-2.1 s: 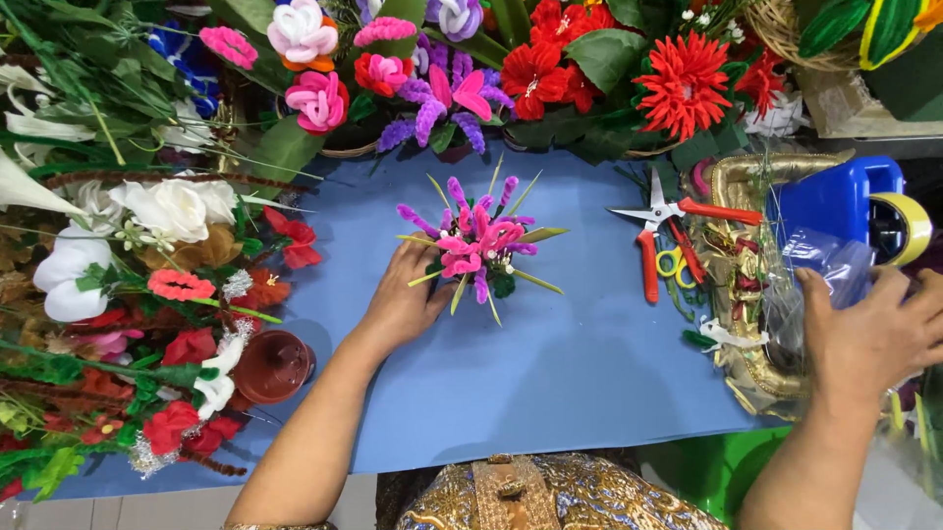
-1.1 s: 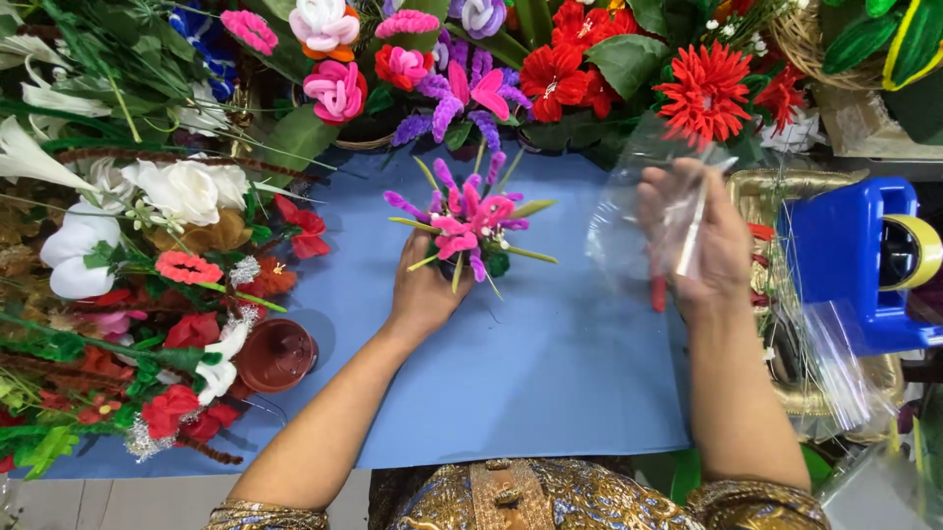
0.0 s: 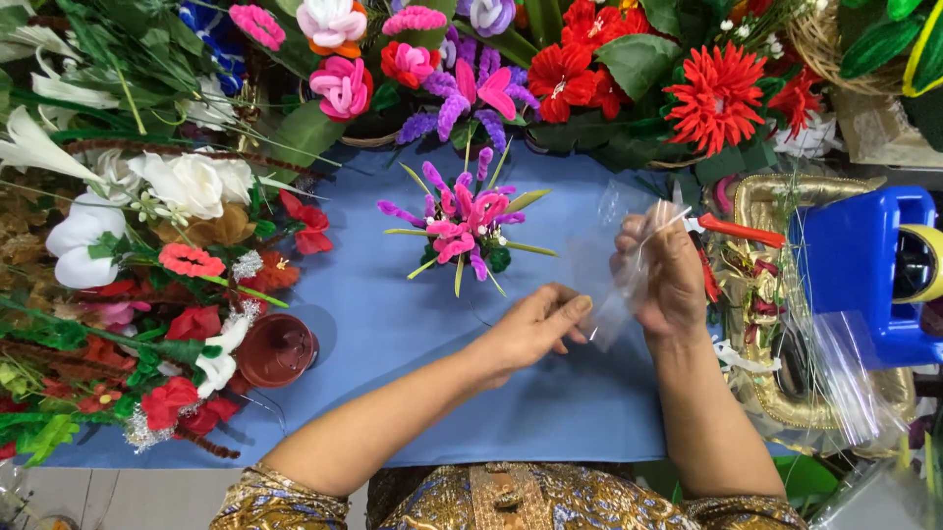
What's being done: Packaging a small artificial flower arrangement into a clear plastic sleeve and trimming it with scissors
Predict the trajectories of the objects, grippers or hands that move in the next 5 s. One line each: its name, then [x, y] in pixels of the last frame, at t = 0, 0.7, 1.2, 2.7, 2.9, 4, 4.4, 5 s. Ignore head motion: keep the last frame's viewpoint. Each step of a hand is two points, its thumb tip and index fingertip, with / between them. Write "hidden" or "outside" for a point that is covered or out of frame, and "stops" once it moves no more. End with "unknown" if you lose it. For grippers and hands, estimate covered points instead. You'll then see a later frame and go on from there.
clear plastic sleeve: [626, 265] [612, 307] [603, 227] [464, 154] [459, 151] [453, 140] stops
red-handled pruning shears: [698, 224] [698, 224] [698, 224] [684, 224] [690, 225] [731, 235] [714, 230] [713, 229]
left hand: [587, 296]/[586, 307] [563, 278]/[573, 306] [572, 278]/[589, 224] [462, 191]/[415, 99] [458, 189]/[411, 97] [446, 179]/[398, 89] stops
right hand: [662, 229]/[653, 225] [669, 285]/[678, 247] [637, 245]/[640, 229] [735, 242]/[737, 220] [748, 236]/[746, 219] [787, 257]/[774, 232] [754, 235]/[769, 238] [699, 275]/[720, 270]

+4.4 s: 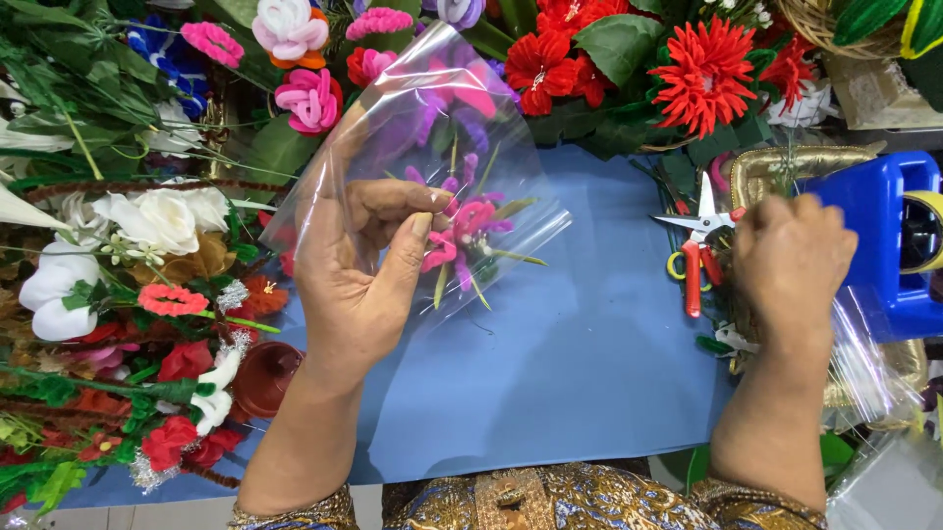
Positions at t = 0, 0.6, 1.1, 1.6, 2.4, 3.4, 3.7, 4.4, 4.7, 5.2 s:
clear plastic sleeve: [423, 174] [419, 175] [422, 178] [424, 181] [410, 174] [396, 167] [431, 174] [454, 175] [439, 170] [447, 192]
red-handled pruning shears: [707, 224] [706, 223] [725, 198] [720, 200] [709, 207] stops
red-handled knife: [709, 262] [709, 262] [709, 262] [709, 262] [699, 262] [573, 206] [591, 194] [611, 173] [618, 172] [594, 174]
left hand: [420, 212]/[365, 125] [418, 212]/[357, 125] [419, 216]/[362, 127] [420, 217]/[364, 128] [439, 217]/[359, 115] [446, 215]/[331, 123] [447, 213]/[403, 141] [444, 210]/[415, 133] [380, 193]/[405, 136] [452, 209]/[435, 179]
right hand: [750, 218]/[766, 219] [696, 263]/[718, 257] [711, 246]/[724, 253] [707, 242]/[718, 255] [751, 287]/[728, 241] [530, 237]/[525, 218] [537, 229]/[539, 228] [561, 191]/[564, 217] [550, 208]/[545, 187] [509, 213]/[513, 173]

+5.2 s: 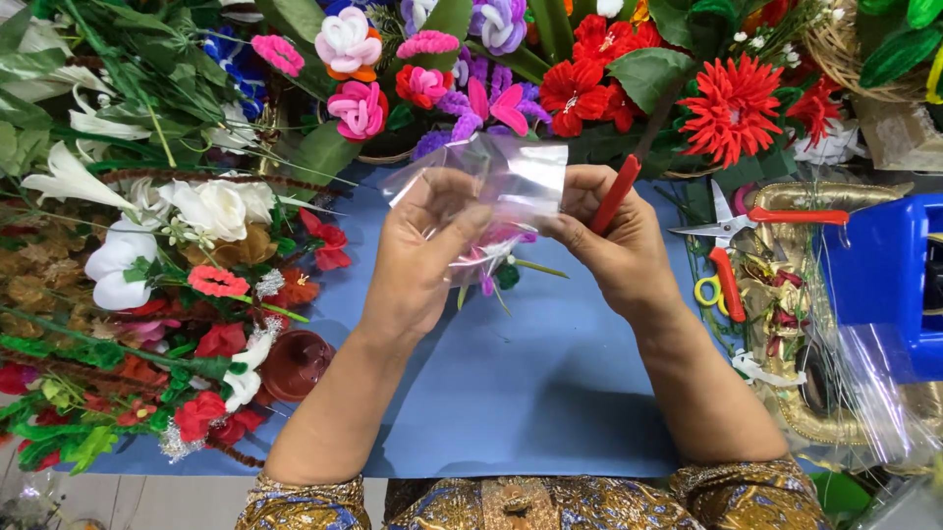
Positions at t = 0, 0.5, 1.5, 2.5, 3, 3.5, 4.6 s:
clear plastic sleeve: [483, 194] [475, 188] [490, 211] [462, 192] [479, 203] [470, 199] [483, 210]
red-handled knife: [628, 174] [632, 171] [653, 178] [652, 168] [601, 186] [609, 182] [604, 199]
left hand: [487, 210]/[473, 182] [483, 196]/[472, 177] [530, 237]/[516, 207] [493, 206]/[469, 172] [519, 222]/[499, 188] [511, 221]/[482, 178] [536, 247]/[514, 206]
right hand: [540, 218]/[546, 181] [563, 211]/[564, 201] [562, 218]/[573, 187] [595, 200]/[589, 173] [548, 225]/[543, 206] [568, 223]/[559, 212] [550, 239]/[553, 245]

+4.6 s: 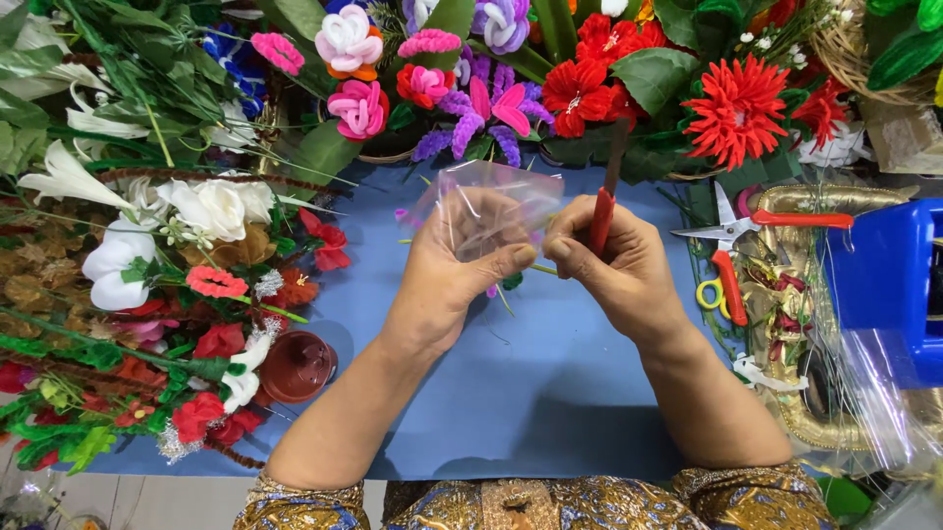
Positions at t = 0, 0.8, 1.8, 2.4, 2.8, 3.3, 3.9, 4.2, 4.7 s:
clear plastic sleeve: [483, 213] [459, 190] [427, 186] [445, 198] [433, 187] [429, 187] [446, 196] [458, 195] [478, 201]
red-handled knife: [606, 203] [598, 189] [570, 231] [574, 227] [593, 214] [577, 237] stops
left hand: [537, 251]/[514, 209] [503, 216]/[475, 162] [468, 200]/[439, 157] [484, 210]/[462, 161] [474, 209]/[441, 153] [472, 203]/[442, 157] [487, 213]/[461, 160] [500, 224]/[473, 169] [516, 239]/[494, 182]
right hand: [550, 244]/[554, 249] [582, 228]/[563, 207] [596, 254]/[564, 241] [596, 253]/[563, 234] [607, 240]/[582, 226] [599, 259]/[575, 249] [599, 252]/[572, 246] [598, 252]/[576, 245] [594, 263]/[557, 206]

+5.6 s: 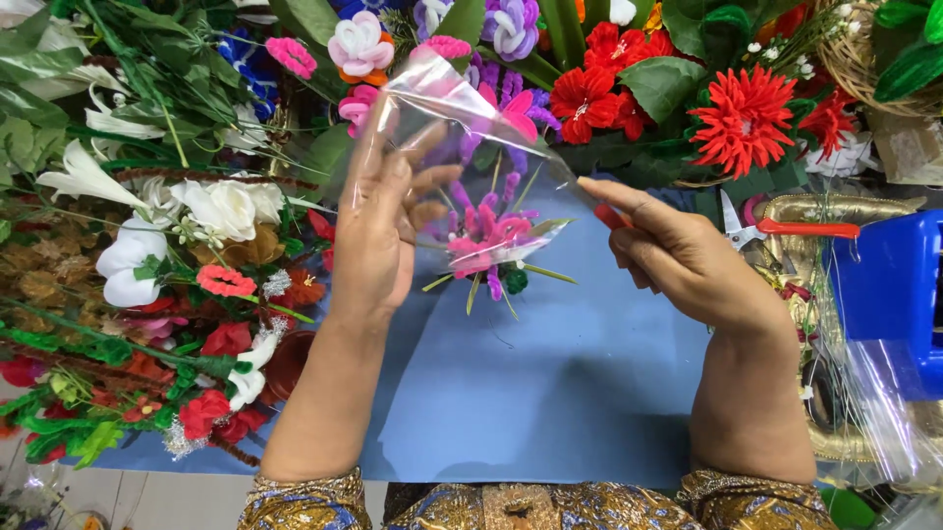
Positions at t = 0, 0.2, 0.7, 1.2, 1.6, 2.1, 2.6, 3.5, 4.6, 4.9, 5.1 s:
clear plastic sleeve: [449, 155] [451, 124] [491, 180] [474, 166] [484, 198] [479, 186] [486, 183] stops
red-handled knife: [604, 212] [622, 208] [619, 240] [602, 256] [594, 268] [576, 250] [567, 240] [573, 227] [585, 223] [593, 217] [597, 216]
left hand: [408, 162]/[377, 98] [427, 169]/[360, 73] [437, 166]/[356, 94] [589, 341]/[601, 322] [550, 302]/[515, 207] [506, 217]/[502, 165] [516, 212]/[492, 157] [510, 209]/[474, 148] [531, 224]/[495, 164] [529, 228]/[494, 166] [536, 230]/[499, 167]
right hand: [620, 234]/[585, 185] [638, 236]/[607, 178] [636, 261]/[603, 214] [615, 279]/[592, 224] [609, 294]/[583, 236] [589, 271]/[560, 232] [581, 262]/[555, 228] [586, 247]/[559, 216] [600, 242]/[570, 211] [609, 234]/[577, 200] [614, 237]/[580, 197]

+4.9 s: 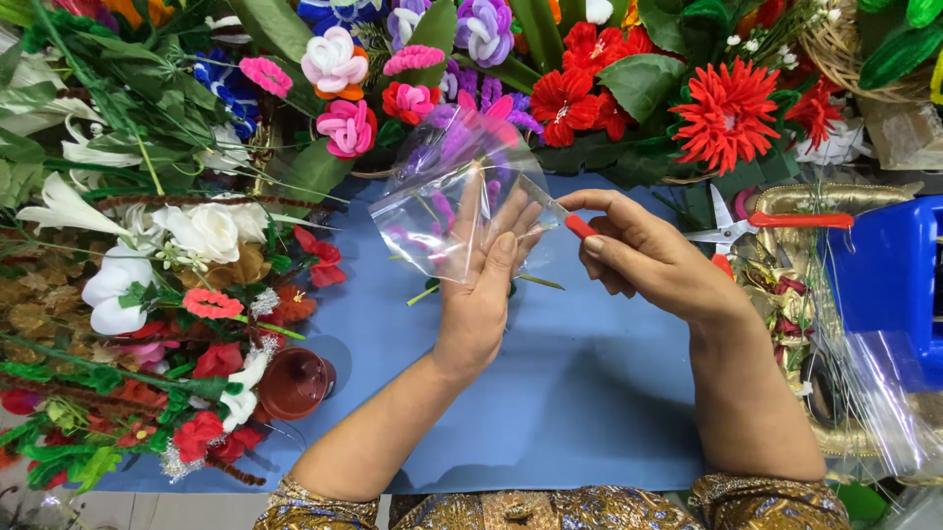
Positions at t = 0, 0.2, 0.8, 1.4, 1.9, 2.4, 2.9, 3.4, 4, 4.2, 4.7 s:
clear plastic sleeve: [464, 199] [465, 201] [502, 210] [479, 209] [490, 206] [503, 219] [510, 227] [510, 227] [534, 239] [521, 227] [551, 236]
red-handled knife: [575, 224] [578, 223] [609, 232] [605, 238] [610, 242] [604, 243] [608, 244] [611, 245] [609, 250] [625, 240] [611, 242]
left hand: [509, 238]/[472, 177] [516, 240]/[476, 178] [375, 266]/[480, 158] [495, 230]/[492, 178] [481, 242]/[482, 171] [494, 231]/[502, 197] [512, 263]/[490, 184] [521, 279]/[488, 182] [534, 293]/[505, 190] [522, 284]/[479, 184] [486, 240]/[506, 186]
right hand: [591, 240]/[558, 207] [596, 243]/[560, 204] [627, 252]/[587, 203] [627, 251]/[584, 214] [633, 258]/[588, 216] [627, 254]/[578, 220] [624, 257]/[579, 218] [626, 258]/[583, 213] [623, 259]/[576, 219] [640, 251]/[594, 209] [632, 262]/[587, 212]

